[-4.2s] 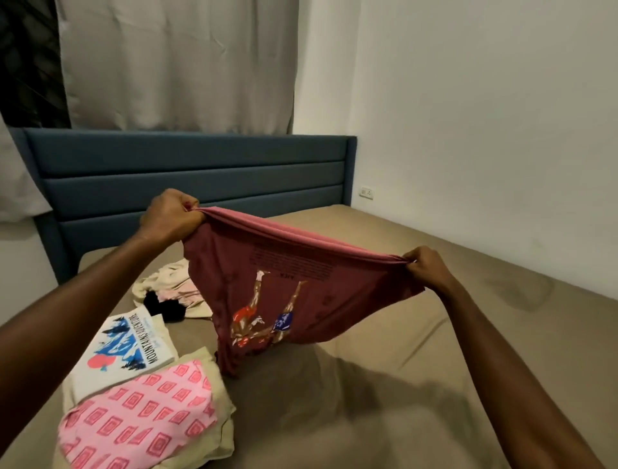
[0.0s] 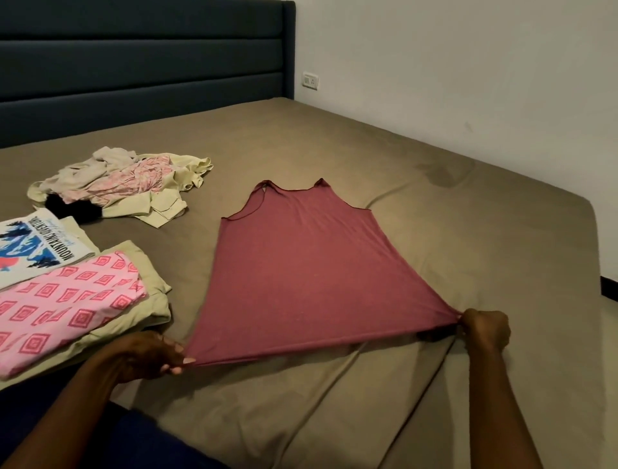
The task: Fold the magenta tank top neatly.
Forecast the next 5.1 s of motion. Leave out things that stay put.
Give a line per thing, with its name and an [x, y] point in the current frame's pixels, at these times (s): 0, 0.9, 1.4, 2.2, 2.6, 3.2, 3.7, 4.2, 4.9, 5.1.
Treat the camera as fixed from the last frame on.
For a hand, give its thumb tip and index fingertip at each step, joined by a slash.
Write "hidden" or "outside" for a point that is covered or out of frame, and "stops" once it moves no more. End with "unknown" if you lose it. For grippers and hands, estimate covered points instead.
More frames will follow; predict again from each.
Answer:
magenta tank top: [307, 271] [305, 280] [307, 265] [304, 270] [303, 272] [303, 279] [309, 283] [307, 282] [306, 276] [302, 270]
left hand: [177, 370]/[180, 369] [215, 280]/[207, 270] [240, 222]/[234, 217] [227, 218]/[227, 225] [222, 223]/[219, 223] [240, 249]/[232, 232] [264, 277]/[251, 259] [237, 307]/[216, 301] [222, 325]/[201, 347] [209, 327]/[199, 347]
right hand: [457, 321]/[465, 328] [409, 263]/[406, 256] [380, 216]/[377, 211] [369, 219]/[370, 216] [374, 220]/[374, 218] [355, 243]/[366, 230] [353, 251]/[375, 243] [428, 312]/[445, 320] [424, 316]/[431, 312] [327, 296]/[336, 288]

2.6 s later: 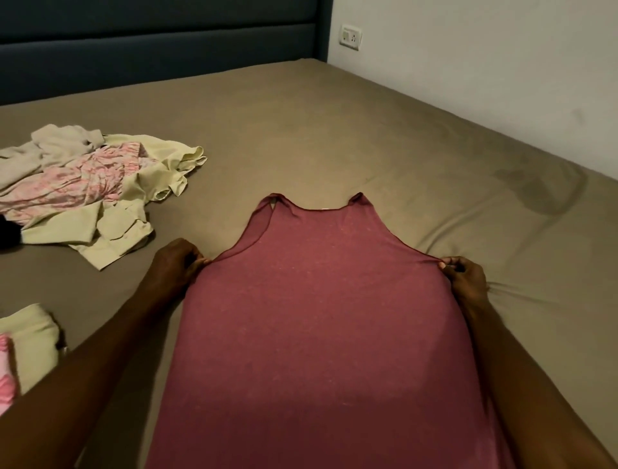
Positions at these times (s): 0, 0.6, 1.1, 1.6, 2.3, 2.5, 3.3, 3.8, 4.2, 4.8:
magenta tank top: [321, 338] [321, 364] [329, 383] [328, 385] [326, 393] [322, 421] [333, 382] [369, 369] [368, 376] [372, 373]
left hand: [202, 263]/[197, 264] [218, 334]/[208, 296] [247, 425]/[230, 367] outside/[154, 463] outside outside outside outside outside outside
right hand: [440, 269]/[439, 267] [412, 322]/[430, 296] [415, 358]/[450, 335] outside outside outside/[383, 453] [174, 286]/[205, 275] [245, 249]/[247, 251] [335, 260]/[336, 258] [332, 284]/[353, 276]

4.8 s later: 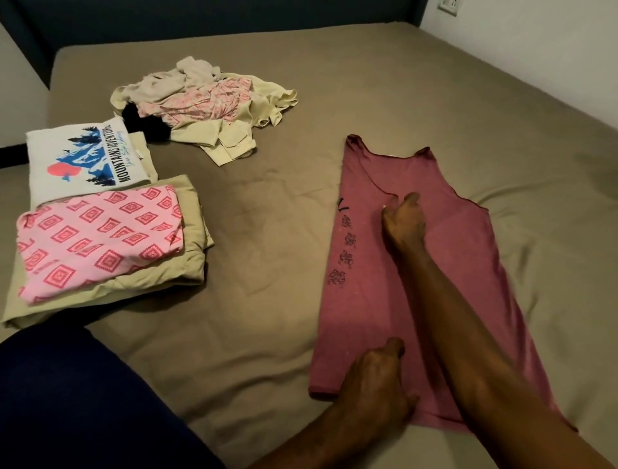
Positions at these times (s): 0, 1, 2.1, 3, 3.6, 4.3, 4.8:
magenta tank top: [406, 280] [421, 282] [415, 293] [399, 284] [383, 280] [387, 295] [393, 265]
left hand: [417, 385]/[403, 343] [362, 365]/[342, 297] [522, 364]/[493, 383] [478, 372]/[470, 377] [394, 376]/[384, 383] [297, 352]/[324, 326] [347, 279]/[348, 283]
right hand: [389, 203]/[407, 203] [369, 323]/[395, 289] [525, 373]/[522, 354] [461, 216]/[462, 196] [389, 279]/[404, 253] [476, 392]/[464, 360] [457, 326]/[445, 315]

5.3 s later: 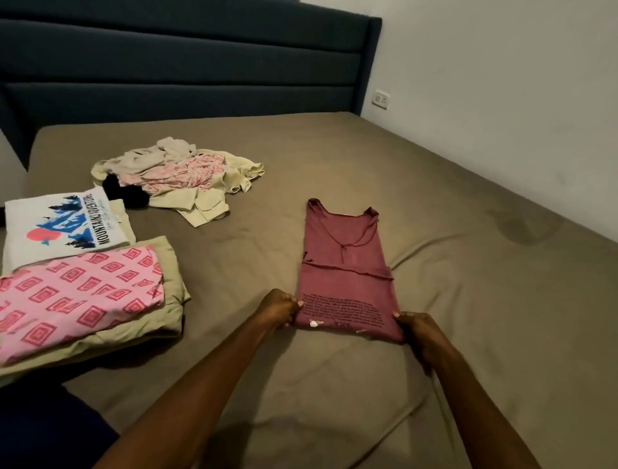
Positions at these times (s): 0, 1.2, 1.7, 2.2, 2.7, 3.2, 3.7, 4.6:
magenta tank top: [345, 276] [319, 378] [325, 375] [337, 343] [338, 328] [344, 322] [347, 320] [350, 319]
left hand: [302, 304]/[299, 311] [261, 397]/[246, 396] [285, 332]/[280, 330] [377, 287]/[373, 267] [374, 263]/[376, 257] [376, 258]/[374, 262] [378, 259]/[382, 253] [384, 263]/[385, 255]
right hand: [391, 315]/[387, 322] [387, 417]/[383, 442] [391, 333]/[398, 338] [391, 281]/[394, 291] [385, 284]/[388, 282] [384, 281]/[384, 276] [379, 278]/[385, 270] [386, 279]/[386, 265]

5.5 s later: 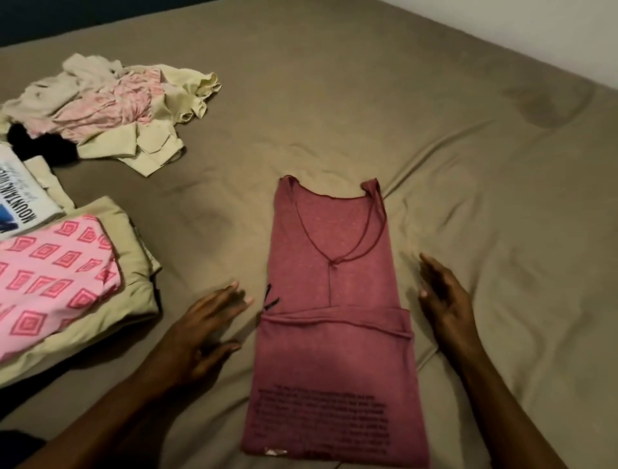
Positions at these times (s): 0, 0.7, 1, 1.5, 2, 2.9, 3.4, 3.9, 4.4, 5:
magenta tank top: [333, 324] [334, 327] [336, 338] [340, 316] [332, 277] [329, 285] [322, 356] [327, 352] [322, 353] [113, 289]
left hand: [241, 341]/[246, 295] [274, 403]/[301, 372] [280, 400]/[304, 373] [277, 280]/[290, 271] [288, 246]/[295, 242] [285, 289]/[289, 307] [260, 350]/[242, 381] [283, 313]/[251, 311] [272, 303]/[281, 300] [11, 258]/[22, 241]
right hand: [420, 289]/[424, 259] [398, 393]/[386, 357] [395, 395]/[388, 366] [412, 296]/[395, 291] [382, 260]/[380, 256] [387, 288]/[381, 302] [386, 369]/[391, 382] [378, 316]/[393, 323] [379, 314]/[366, 308] [186, 227]/[176, 225]

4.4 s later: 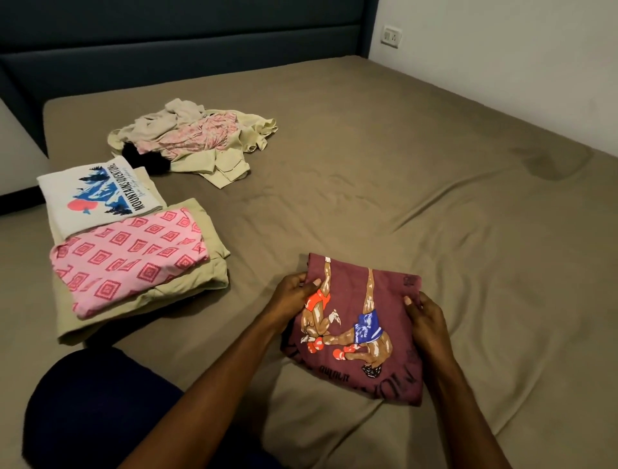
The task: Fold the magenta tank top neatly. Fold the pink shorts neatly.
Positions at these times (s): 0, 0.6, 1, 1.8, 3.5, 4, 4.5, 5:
magenta tank top: [357, 327] [216, 249] [115, 189] [94, 181] [99, 192] stops
light pink patterned shorts: [196, 134] [196, 134] [196, 134] [196, 134] [274, 221] [293, 229] [316, 240] [295, 267]
left hand: [320, 285]/[325, 284] [163, 219]/[169, 210] [56, 178]/[56, 169] [51, 191]/[46, 189] unknown
right hand: [406, 299]/[395, 295] [268, 216]/[261, 214] [158, 159]/[148, 157] [144, 168]/[144, 168] [305, 247]/[307, 253] unknown

